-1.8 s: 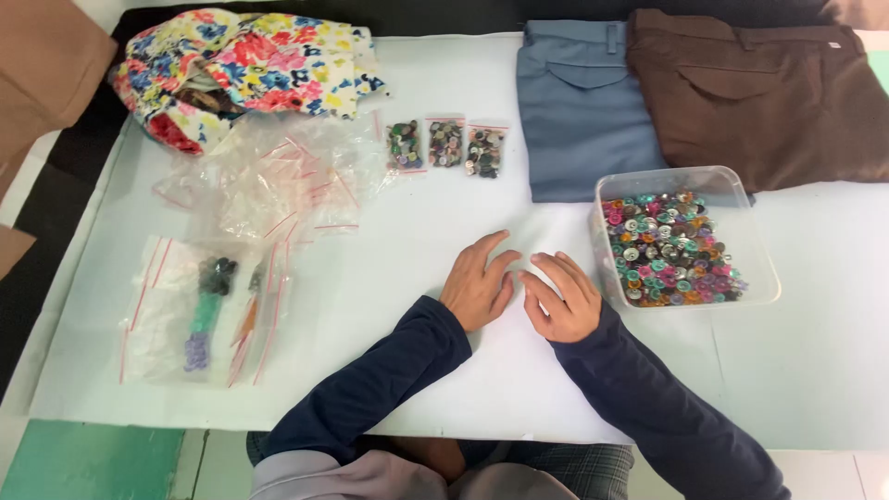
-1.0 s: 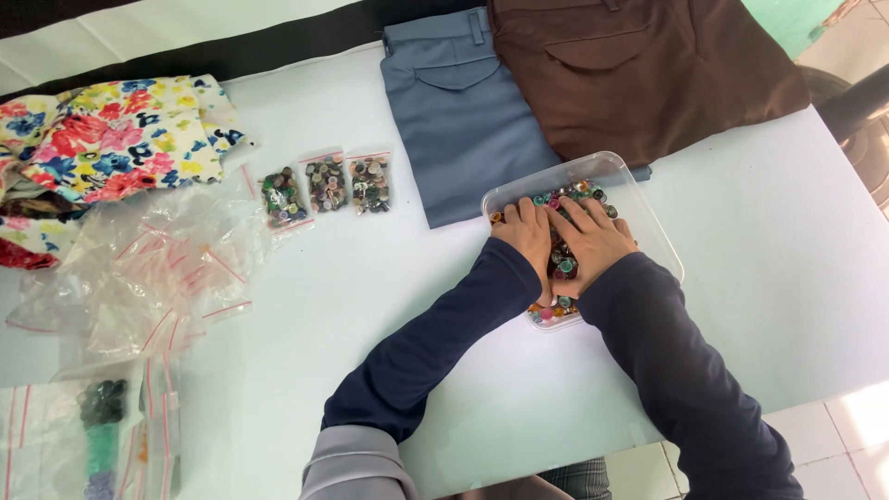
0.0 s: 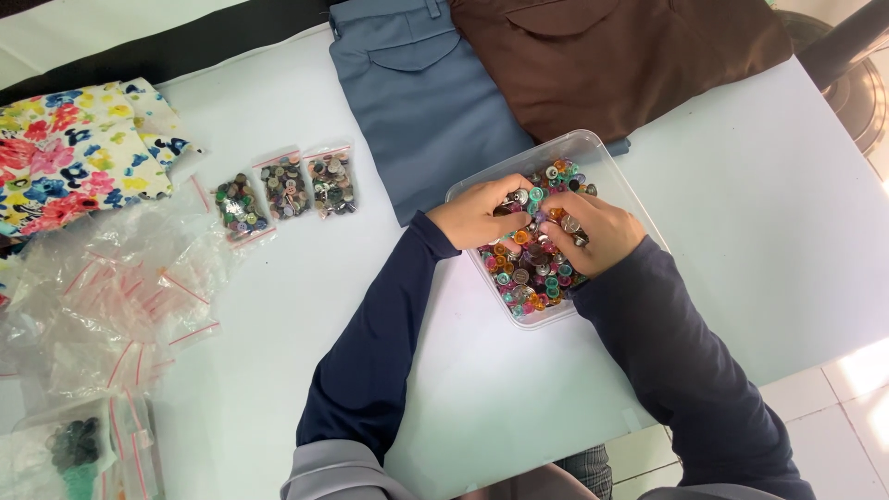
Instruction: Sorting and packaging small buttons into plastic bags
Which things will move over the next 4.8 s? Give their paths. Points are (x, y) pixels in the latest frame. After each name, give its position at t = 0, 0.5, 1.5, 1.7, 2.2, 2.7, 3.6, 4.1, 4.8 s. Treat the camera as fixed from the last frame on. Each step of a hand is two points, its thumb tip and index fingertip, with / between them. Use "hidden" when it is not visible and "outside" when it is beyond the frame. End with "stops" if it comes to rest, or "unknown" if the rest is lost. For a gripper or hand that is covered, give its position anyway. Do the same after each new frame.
left hand: (522, 213)/(537, 198) (527, 213)/(539, 193) (521, 211)/(541, 189) (520, 224)/(545, 180) (532, 234)/(544, 204) (531, 221)/(536, 208) (538, 232)/(539, 210) (551, 246)/(549, 233) (437, 236)/(440, 234)
right hand: (543, 227)/(543, 209) (544, 218)/(540, 202) (592, 211)/(541, 184) (594, 223)/(540, 180) (545, 253)/(540, 219) (559, 228)/(549, 211) (556, 229)/(552, 222) (564, 209)/(554, 204) (506, 318)/(509, 328)

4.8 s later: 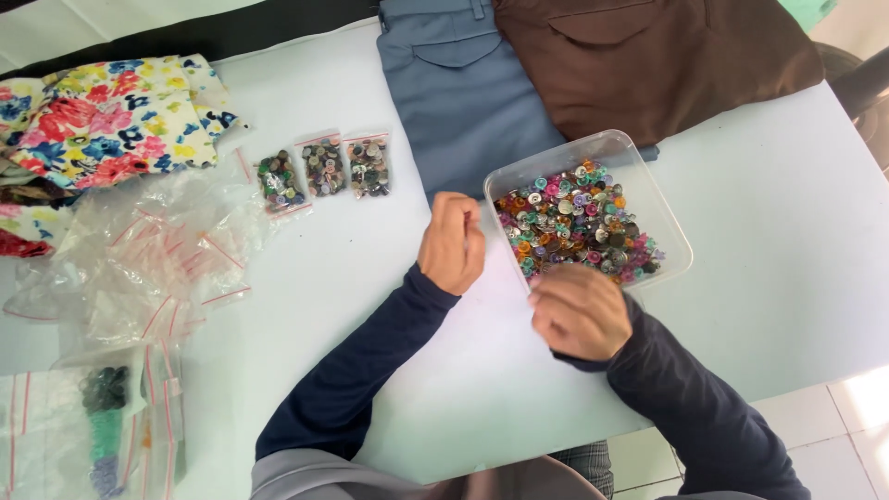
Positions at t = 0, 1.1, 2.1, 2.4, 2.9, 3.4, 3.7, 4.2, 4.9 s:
left hand: (470, 220)/(473, 219) (417, 273)/(413, 259) (439, 295)/(432, 258) (526, 281)/(525, 246) (537, 276)/(543, 225) (534, 220)/(544, 190) (531, 218)/(546, 186) (539, 236)/(549, 191) (527, 223)/(535, 213)
right hand: (534, 300)/(535, 310) (444, 260)/(431, 251) (428, 331)/(414, 336) (562, 239)/(541, 212) (560, 274)/(560, 213) (562, 225)/(566, 200) (559, 222)/(570, 203) (548, 231)/(549, 203) (552, 239)/(546, 201)

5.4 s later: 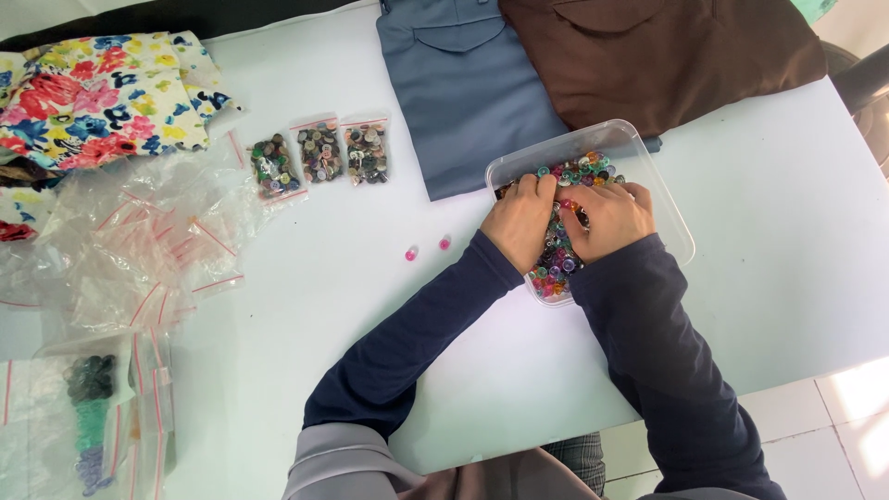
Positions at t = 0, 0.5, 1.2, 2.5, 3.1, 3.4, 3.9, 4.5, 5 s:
small pink button: hidden hidden (419, 245) (346, 271) stops
small pink button: (567, 204) (546, 228) (504, 276) (384, 263) stops
left hand: (535, 216)/(542, 197) (556, 212)/(556, 196) (428, 245)/(427, 230) (352, 279)/(352, 267) (353, 281)/(352, 266) (354, 280)/(353, 266) (362, 282)/(359, 261) (563, 270)/(569, 199) (535, 244)/(544, 201)
right hand: (563, 213)/(562, 196) (555, 195)/(560, 185) (497, 282)/(496, 271) (375, 270)/(370, 258) (409, 258)/(401, 247) (416, 253)/(405, 244) (415, 271)/(400, 253) (561, 276)/(565, 210) (550, 248)/(547, 203)

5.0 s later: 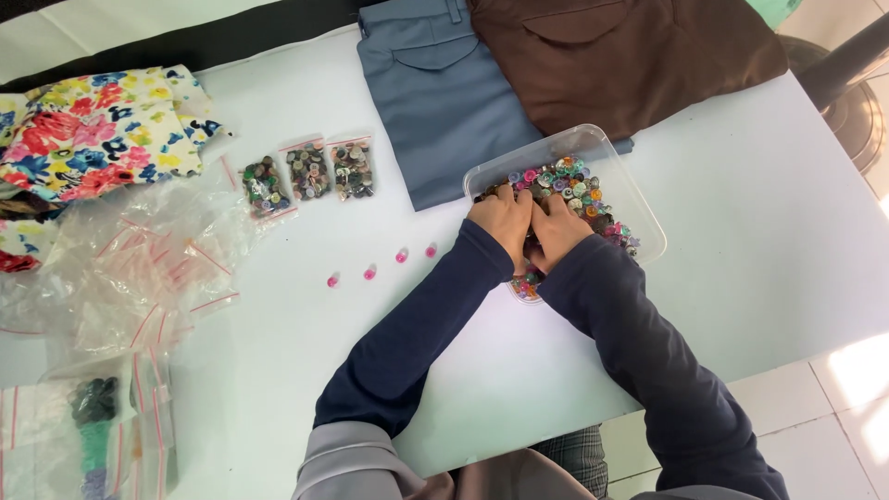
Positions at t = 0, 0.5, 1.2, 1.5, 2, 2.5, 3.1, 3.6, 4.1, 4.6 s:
small pink button: hidden hidden hidden hidden hidden (562, 202) (580, 201) (491, 241) (428, 269) (427, 264)
left hand: (515, 248)/(519, 206) (522, 200)/(534, 188) (516, 229)/(538, 188) (518, 224)/(536, 190) (522, 207)/(536, 182) (545, 216)/(521, 216) (535, 221)/(536, 206) (409, 291)/(407, 285) (397, 283)/(400, 256) (404, 285)/(408, 255)
right hand: (532, 251)/(526, 208) (539, 217)/(542, 196) (551, 202)/(543, 179) (535, 229)/(541, 214) (533, 252)/(525, 250) (556, 210)/(549, 197) (566, 206)/(576, 200) (424, 291)/(420, 286) (428, 271)/(412, 250) (434, 271)/(412, 255)

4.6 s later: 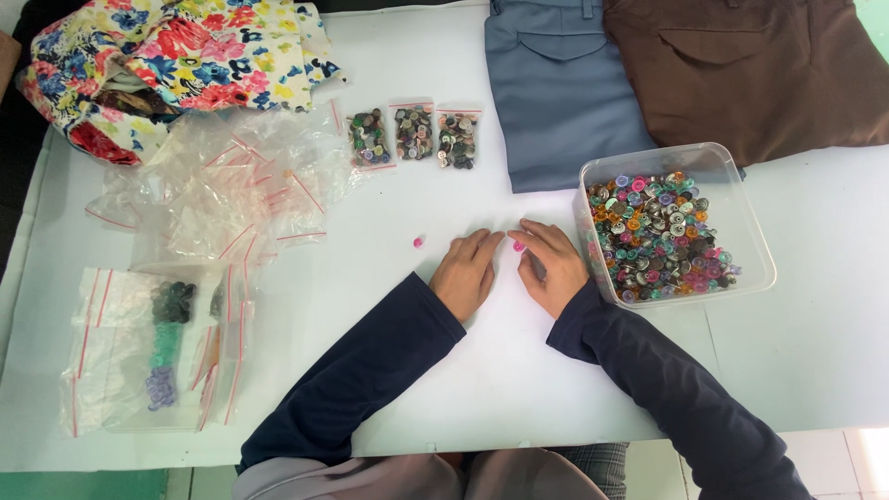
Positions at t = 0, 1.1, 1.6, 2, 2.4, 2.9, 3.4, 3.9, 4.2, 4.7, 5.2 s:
small pink button: hidden hidden hidden hidden (618, 227) (635, 221) (490, 246) (419, 257) stops
small pink button: hidden hidden hidden hidden (626, 249) (650, 234) (536, 276) (486, 262) (462, 255) hidden hidden
left hand: (488, 262)/(500, 234) (496, 263)/(508, 240) (634, 239)/(638, 224) (626, 230)/(611, 233) (625, 232)/(621, 222) (648, 225)/(654, 214) (488, 239)/(486, 234) (418, 258)/(412, 249) (425, 265)/(417, 254) (425, 260)/(424, 241) (431, 265)/(423, 238)
right hand: (523, 254)/(508, 234) (521, 254)/(518, 236) (658, 243)/(653, 222) (626, 271)/(627, 253) (648, 245)/(639, 230) (673, 234)/(657, 221) (550, 287)/(542, 281) (452, 259)/(447, 255) (456, 259)/(449, 246) stops

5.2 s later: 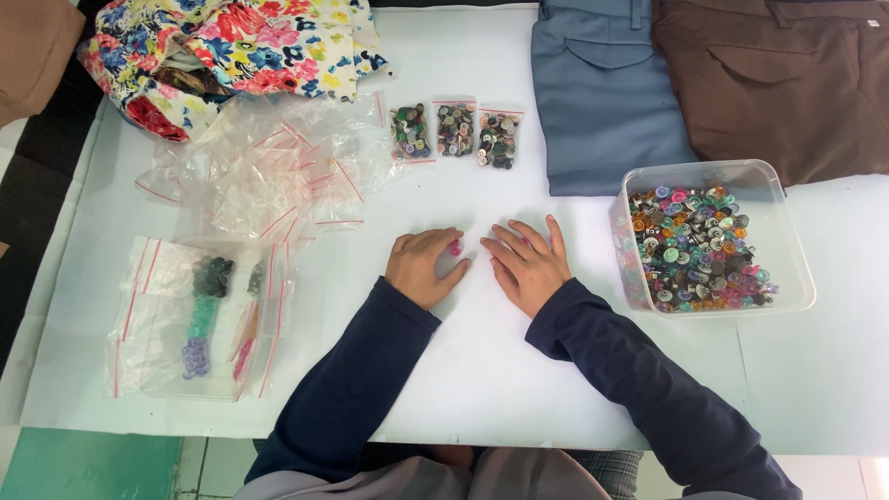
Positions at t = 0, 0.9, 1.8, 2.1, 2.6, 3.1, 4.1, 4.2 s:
left hand: (466, 261)/(460, 234) (461, 267)/(452, 223) (656, 299)/(664, 252) (653, 278)/(678, 241) (653, 239)/(642, 250) (635, 230)/(665, 219) (692, 217)/(677, 215) (706, 196)/(686, 194)
right hand: (492, 258)/(484, 243) (465, 260)/(449, 245) (681, 306)/(698, 237) (675, 296)/(691, 236) (663, 254)/(670, 220) (714, 229)/(694, 229) (687, 236)/(698, 236) (697, 210)/(707, 211)

